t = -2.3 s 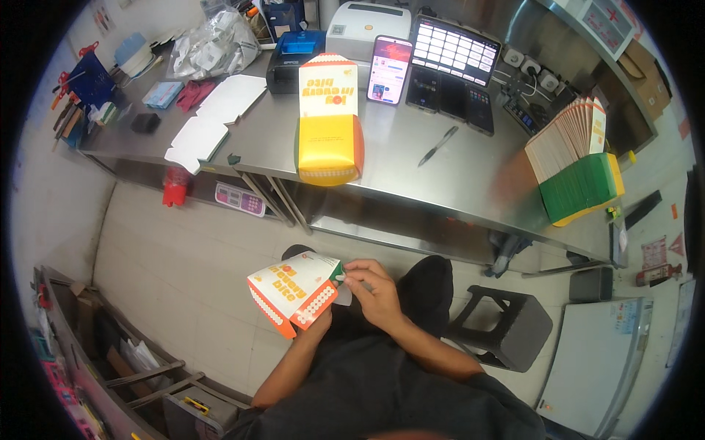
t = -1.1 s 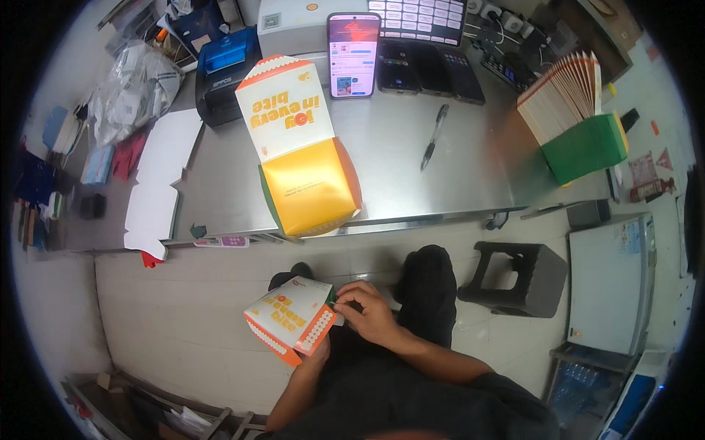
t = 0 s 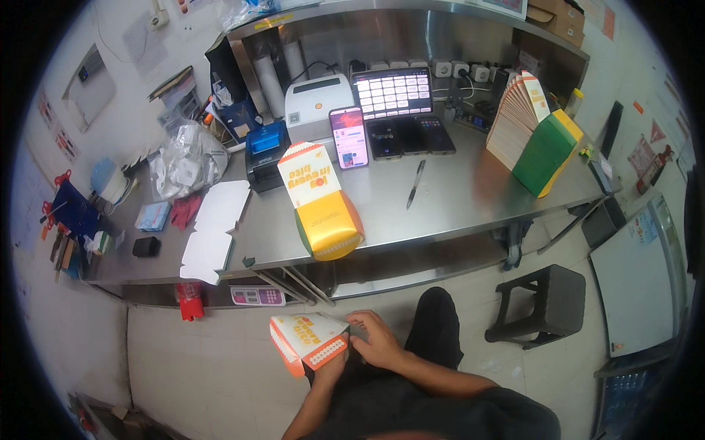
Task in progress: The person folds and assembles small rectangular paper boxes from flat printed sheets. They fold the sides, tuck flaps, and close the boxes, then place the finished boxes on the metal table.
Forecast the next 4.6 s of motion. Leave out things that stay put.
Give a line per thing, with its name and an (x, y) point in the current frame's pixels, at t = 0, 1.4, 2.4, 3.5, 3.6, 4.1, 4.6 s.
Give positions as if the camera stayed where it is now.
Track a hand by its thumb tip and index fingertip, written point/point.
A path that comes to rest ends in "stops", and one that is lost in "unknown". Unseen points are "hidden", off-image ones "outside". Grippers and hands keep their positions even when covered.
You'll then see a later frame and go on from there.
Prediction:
yellow and white printed paper box: (313, 341) (336, 383) (336, 380) (338, 376) (339, 377) (322, 382) (333, 382)
left hand: (346, 337)/(340, 332) (339, 363)/(338, 361) (335, 363)/(330, 359) (327, 369)/(325, 368) (331, 370)/(330, 368) (327, 376)/(317, 371) (332, 365)/(324, 362)
right hand: (349, 339)/(349, 318) (348, 363)/(344, 355) (348, 363)/(342, 355) (350, 374)/(346, 369) (349, 376)/(346, 370) (345, 374)/(342, 370) (341, 364)/(340, 360)

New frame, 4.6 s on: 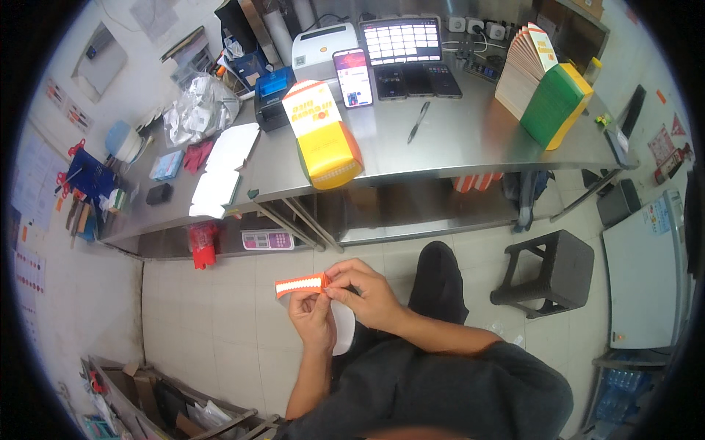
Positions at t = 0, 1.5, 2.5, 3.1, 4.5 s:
yellow and white printed paper box: (323, 312) (327, 305) (360, 314) (369, 318) (361, 296)
left hand: (323, 295)/(316, 292) (325, 295)/(321, 284) (336, 278)/(338, 269) (334, 279)/(341, 283) (344, 289)/(358, 287)
right hand: (331, 294)/(331, 289) (337, 295)/(336, 285) (352, 269)/(349, 272) (355, 275)/(357, 282) (375, 293)/(368, 275)

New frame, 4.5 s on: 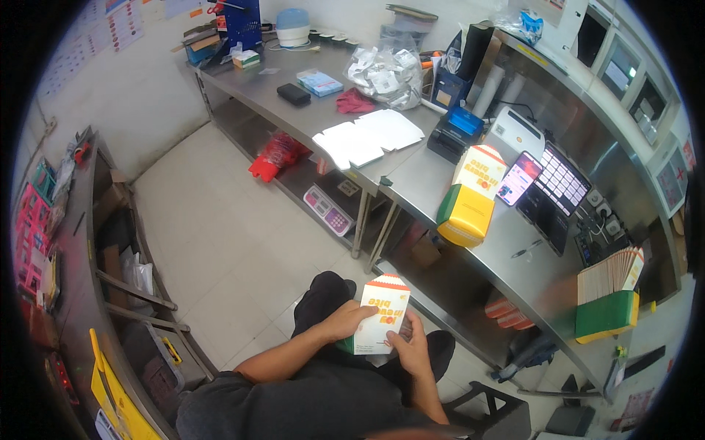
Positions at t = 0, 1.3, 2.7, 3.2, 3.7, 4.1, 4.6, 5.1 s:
yellow and white printed paper box: (378, 324) (388, 329) (471, 200) (464, 199) (465, 201) (465, 201) (466, 198) (459, 206)
left hand: (374, 309)/(381, 316) (381, 325)/(379, 309) (464, 191)/(452, 170) (454, 187)/(445, 179) (452, 189)/(461, 177) (452, 187)/(459, 176) (452, 188)/(459, 173) (452, 190)/(454, 171)
right hand: (391, 332)/(397, 314) (411, 319)/(403, 312) (478, 198)/(490, 194) (468, 196)/(476, 198) (471, 195)/(474, 198) (471, 195)/(471, 199) (471, 186)/(484, 177) (454, 166)/(456, 177)

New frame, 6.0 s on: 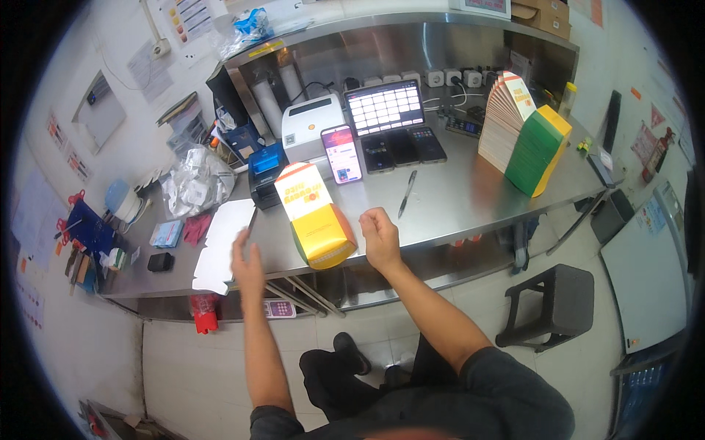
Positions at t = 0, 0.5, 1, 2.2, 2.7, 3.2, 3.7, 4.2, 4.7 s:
white-backed printed box sheet: (222, 244) (226, 240) (187, 226) (287, 297) (265, 321) (270, 352) (268, 339) (281, 345) (283, 347)
left hand: (254, 248)/(246, 234) (225, 267)/(218, 266) (179, 273)/(177, 276) (350, 363)/(327, 347) (320, 355)/(320, 355) (328, 359)/(325, 355) stops
right hand: (362, 216)/(362, 221) (360, 215)/(361, 227) (357, 218)/(358, 227) (330, 338)/(321, 337) (332, 348)/(322, 338) (335, 356)/(332, 350) (336, 357)/(334, 352) stops

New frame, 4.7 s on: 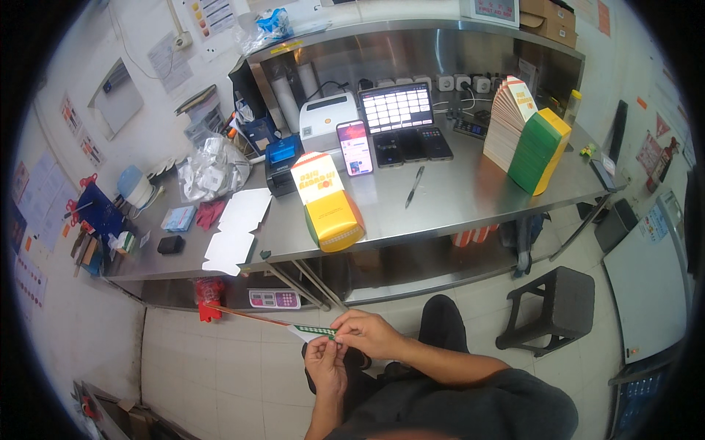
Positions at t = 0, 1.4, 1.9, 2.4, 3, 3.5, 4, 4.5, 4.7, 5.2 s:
white-backed printed box sheet: (289, 326) (308, 333) (303, 324) (337, 321) (323, 325) (330, 356) (342, 361) (347, 355) stops
left hand: (329, 341)/(326, 339) (332, 343)/(330, 337) (344, 346)/(339, 344) (354, 370)/(352, 363) (353, 350)/(336, 341) (342, 347)/(341, 346) (350, 353)/(349, 351) (350, 352)/(347, 350) stops
right hand: (340, 339)/(339, 338) (343, 340)/(343, 335) (347, 350)/(337, 325) (353, 323)/(352, 311) (354, 327)/(348, 324) (352, 347)/(351, 342) (355, 349)/(355, 347) (354, 345)/(353, 346) (354, 349)/(352, 350) (352, 351)/(351, 346)

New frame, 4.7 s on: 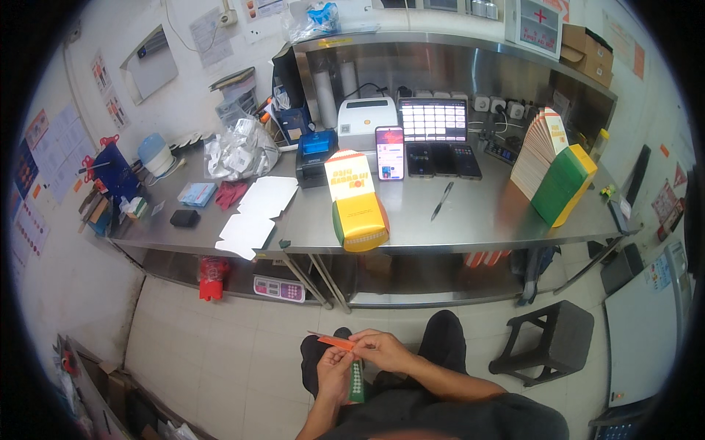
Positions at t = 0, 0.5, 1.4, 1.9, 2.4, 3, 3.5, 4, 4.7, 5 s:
white-backed printed box sheet: (347, 359) (346, 356) (346, 361) (351, 363) (351, 356) (353, 357) (351, 357) (345, 352) (334, 329) (332, 334)
left hand: (349, 353)/(347, 349) (348, 353)/(346, 347) (338, 348)/(337, 337) (343, 342)/(343, 342) (347, 342)/(346, 339) (343, 338)/(344, 335) (342, 340)/(340, 337) (338, 339)/(334, 332) (334, 366)/(338, 364) (329, 365)/(331, 356)
right hand: (357, 351)/(355, 351) (355, 353)/(354, 348) (351, 354)/(340, 341) (354, 343)/(352, 335) (355, 336)/(352, 332) (357, 333)/(354, 328) (353, 339)/(350, 334) (352, 339)/(349, 335) (369, 315)/(358, 317) (364, 336)/(362, 338)

